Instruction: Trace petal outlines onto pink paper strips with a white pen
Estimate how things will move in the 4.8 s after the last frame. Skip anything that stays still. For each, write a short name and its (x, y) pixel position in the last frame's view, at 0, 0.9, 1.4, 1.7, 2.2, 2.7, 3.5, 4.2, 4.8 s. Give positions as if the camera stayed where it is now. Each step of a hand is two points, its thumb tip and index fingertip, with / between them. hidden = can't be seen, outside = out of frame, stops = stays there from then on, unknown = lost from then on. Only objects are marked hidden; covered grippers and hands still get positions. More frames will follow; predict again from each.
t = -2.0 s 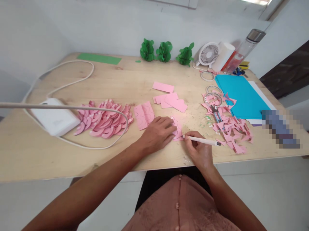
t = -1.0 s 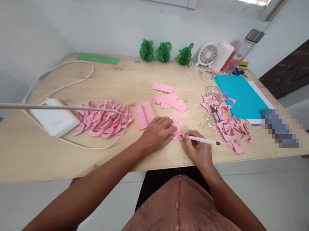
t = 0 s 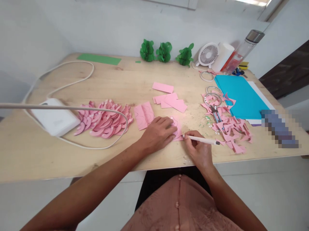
white pen: (201, 140) (201, 139) (200, 139) (200, 139) (200, 139) (200, 139) (201, 138) (199, 128) (197, 127)
right hand: (186, 137)/(184, 138) (187, 136)/(185, 137) (187, 136)/(184, 137) (187, 136)/(184, 137) (186, 135)/(184, 136) (187, 135)/(184, 135) (187, 134)/(184, 134) (184, 127)/(182, 128) (182, 127)/(180, 127)

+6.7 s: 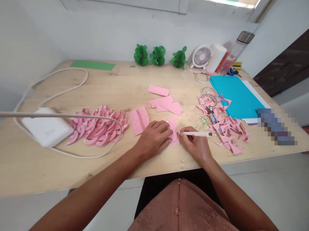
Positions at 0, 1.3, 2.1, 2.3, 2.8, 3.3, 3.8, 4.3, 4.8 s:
white pen: (195, 133) (194, 139) (192, 141) stops

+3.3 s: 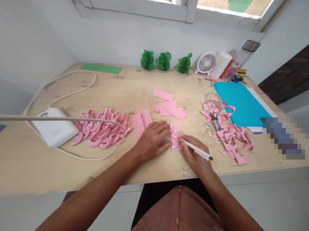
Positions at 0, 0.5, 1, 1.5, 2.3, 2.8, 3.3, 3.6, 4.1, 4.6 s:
white pen: (196, 149) (196, 148) (196, 149) (196, 149) (196, 149) (196, 149) (196, 148) (196, 149) (196, 149) (199, 139)

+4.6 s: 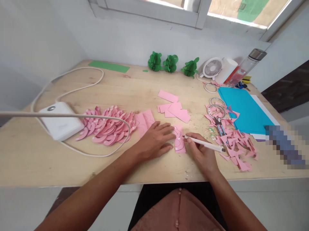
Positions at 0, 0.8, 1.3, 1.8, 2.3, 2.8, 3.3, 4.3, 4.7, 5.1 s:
white pen: (204, 143) (194, 131) (193, 132) (192, 133) (193, 134) (194, 135) (194, 136) (196, 135) (198, 135) (195, 136)
right hand: (188, 139)/(185, 137) (179, 131)/(178, 131) (179, 131)/(177, 131) (179, 132)/(176, 131) (179, 132)/(177, 133) (181, 134)/(179, 134) (182, 134)/(180, 135) (182, 135)/(180, 137) (183, 133)/(182, 135) (182, 134)/(179, 134)

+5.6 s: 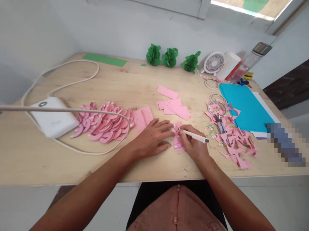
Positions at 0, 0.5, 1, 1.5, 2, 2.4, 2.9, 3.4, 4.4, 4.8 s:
white pen: (194, 135) (194, 135) (199, 130) (196, 129) (196, 130) (196, 130) (196, 130) stops

